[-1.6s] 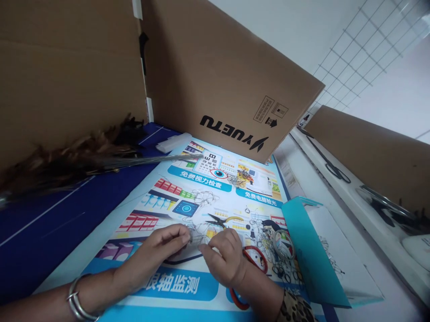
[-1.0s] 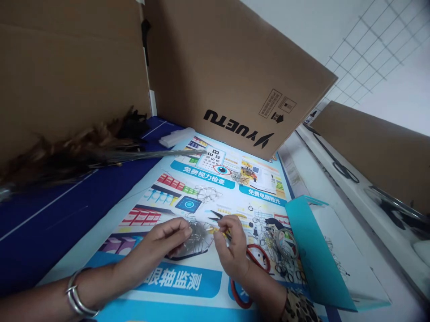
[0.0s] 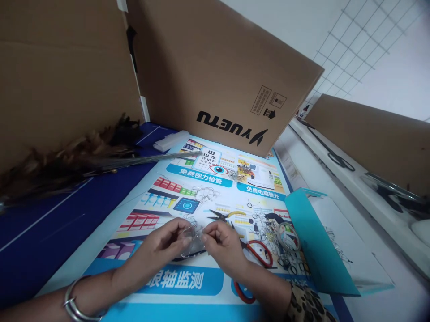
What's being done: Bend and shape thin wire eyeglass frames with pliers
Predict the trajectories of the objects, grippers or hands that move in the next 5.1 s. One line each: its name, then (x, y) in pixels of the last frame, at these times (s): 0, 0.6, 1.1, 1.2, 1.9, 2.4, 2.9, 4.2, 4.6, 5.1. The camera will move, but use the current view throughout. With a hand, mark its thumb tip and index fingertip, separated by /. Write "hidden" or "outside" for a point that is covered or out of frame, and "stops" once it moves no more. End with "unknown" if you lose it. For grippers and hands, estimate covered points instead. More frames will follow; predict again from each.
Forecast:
thin silver wire frame piece: (195, 237) (190, 237) (193, 233) (194, 232) (196, 236) (200, 244) (195, 247) (203, 247) (213, 253) (210, 257)
left hand: (190, 234)/(192, 232) (180, 238)/(191, 223) (185, 236)/(191, 224) (186, 233)/(191, 223) (194, 234)/(186, 233) (197, 235)/(194, 239) (194, 237)/(191, 241) (197, 256)/(201, 262) (207, 288)/(220, 274) (196, 240)/(196, 246)
right hand: (203, 237)/(203, 236) (198, 247)/(201, 242) (202, 239)/(205, 236) (203, 237)/(207, 234) (208, 240)/(210, 242) (215, 238)/(217, 240) (205, 243)/(208, 241) (201, 244)/(203, 230) (207, 238)/(206, 235) (211, 235)/(211, 231)

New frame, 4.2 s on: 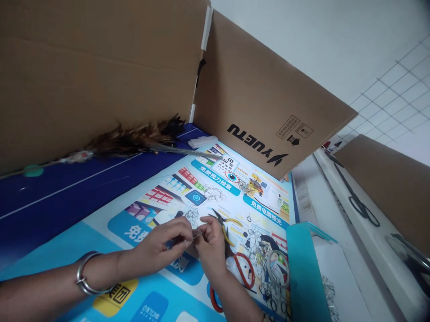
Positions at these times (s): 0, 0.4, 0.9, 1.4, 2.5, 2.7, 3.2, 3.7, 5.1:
thin silver wire frame piece: (196, 235) (201, 242) (198, 246) (197, 238) (194, 233) (194, 232) stops
left hand: (188, 239)/(189, 246) (187, 266)/(201, 260) (192, 226)/(190, 232) (193, 226)/(189, 229) (189, 220)/(186, 230) stops
right hand: (195, 232)/(200, 222) (201, 229)/(201, 227) (206, 228)/(206, 225) (207, 227)/(208, 221) (205, 234)/(208, 222) (205, 234)/(207, 222) (200, 236)/(206, 222) (203, 235)/(206, 222) (199, 241)/(204, 220)

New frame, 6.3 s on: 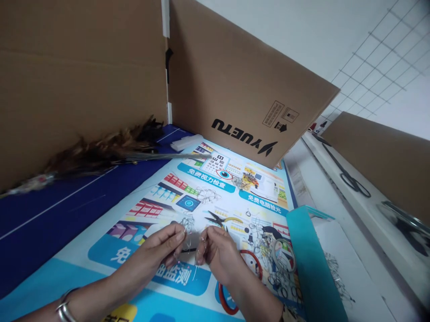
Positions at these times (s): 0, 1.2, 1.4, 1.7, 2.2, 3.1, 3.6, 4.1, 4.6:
thin silver wire frame piece: (191, 243) (193, 242) (191, 244) (193, 244) (190, 250) (200, 249) (192, 247) (191, 240) (197, 256)
left hand: (185, 231)/(182, 243) (184, 228)/(181, 241) (185, 230)/(181, 243) (182, 228)/(184, 235) (188, 246)/(190, 228) (191, 253)/(189, 257) (183, 232)/(175, 247) (178, 228)/(176, 243) (199, 261)/(191, 259)
right hand: (211, 225)/(202, 237) (209, 234)/(209, 231) (204, 238)/(204, 233) (206, 240)/(207, 248) (202, 245)/(205, 256) (216, 231)/(218, 243) (209, 241)/(212, 251) (216, 230)/(220, 243) (209, 238)/(211, 250)

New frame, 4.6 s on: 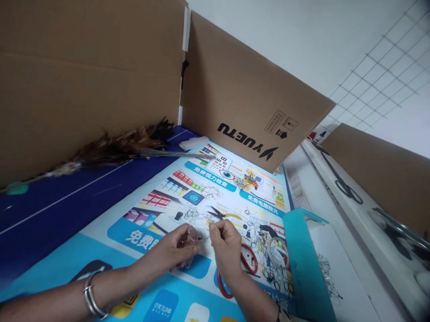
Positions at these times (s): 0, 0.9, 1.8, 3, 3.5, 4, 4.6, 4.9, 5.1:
thin silver wire frame piece: (202, 240) (194, 235) (190, 232) (190, 242) (189, 236) (186, 233) stops
left hand: (203, 244)/(196, 243) (190, 225)/(185, 236) (182, 233)/(188, 222) (187, 241)/(192, 229) (182, 231)/(183, 228) (176, 229)/(184, 219) (176, 235)/(183, 231) (176, 228)/(179, 226) (172, 229)/(178, 224)
right hand: (213, 225)/(214, 236) (203, 234)/(210, 244) (196, 239)/(198, 241) (198, 244)/(198, 242) (198, 239)/(201, 239) (196, 237)/(197, 236) (196, 237)/(199, 236) stops

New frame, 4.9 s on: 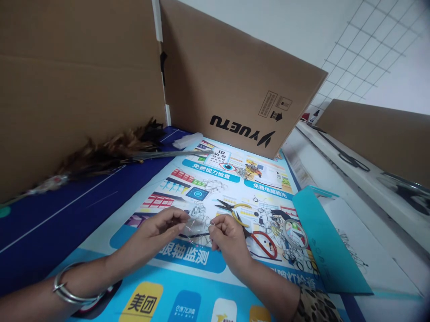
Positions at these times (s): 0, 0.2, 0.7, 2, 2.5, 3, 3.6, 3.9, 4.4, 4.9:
left hand: (185, 223)/(189, 220) (181, 224)/(187, 219) (187, 239)/(198, 226) (177, 231)/(188, 225) (184, 240)/(192, 231) (186, 237)/(186, 236) (188, 231)/(188, 233) (187, 231)/(186, 235) (186, 233)/(184, 236) (185, 237)/(193, 231)
right hand: (210, 226)/(213, 226) (210, 226)/(213, 225) (209, 227)/(211, 226) (206, 231)/(207, 227) (208, 229)/(209, 226) (209, 229)/(209, 225) (199, 240)/(197, 232) (198, 242)/(196, 232) (205, 234)/(203, 228) (204, 233)/(204, 227)

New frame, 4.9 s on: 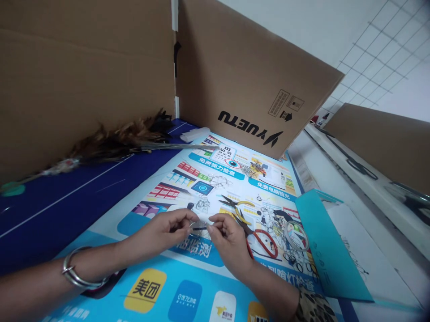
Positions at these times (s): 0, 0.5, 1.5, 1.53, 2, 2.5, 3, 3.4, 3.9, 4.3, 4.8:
left hand: (191, 229)/(199, 225) (192, 221)/(195, 215) (191, 216)/(192, 215) (191, 216)/(192, 216) (192, 220)/(192, 223) (191, 222)/(190, 227) (189, 217)/(192, 221) (189, 215)/(192, 219) (189, 215)/(192, 219) (189, 217)/(192, 219) (190, 222)/(194, 223)
right hand: (210, 227)/(210, 221) (219, 220)/(218, 216) (211, 228)/(208, 222) (209, 229)/(206, 222) (206, 233)/(203, 225) (204, 234)/(202, 232) (206, 233)/(204, 231) (211, 227)/(209, 226) (214, 223)/(214, 222) (218, 221)/(217, 219) (219, 219)/(219, 218)

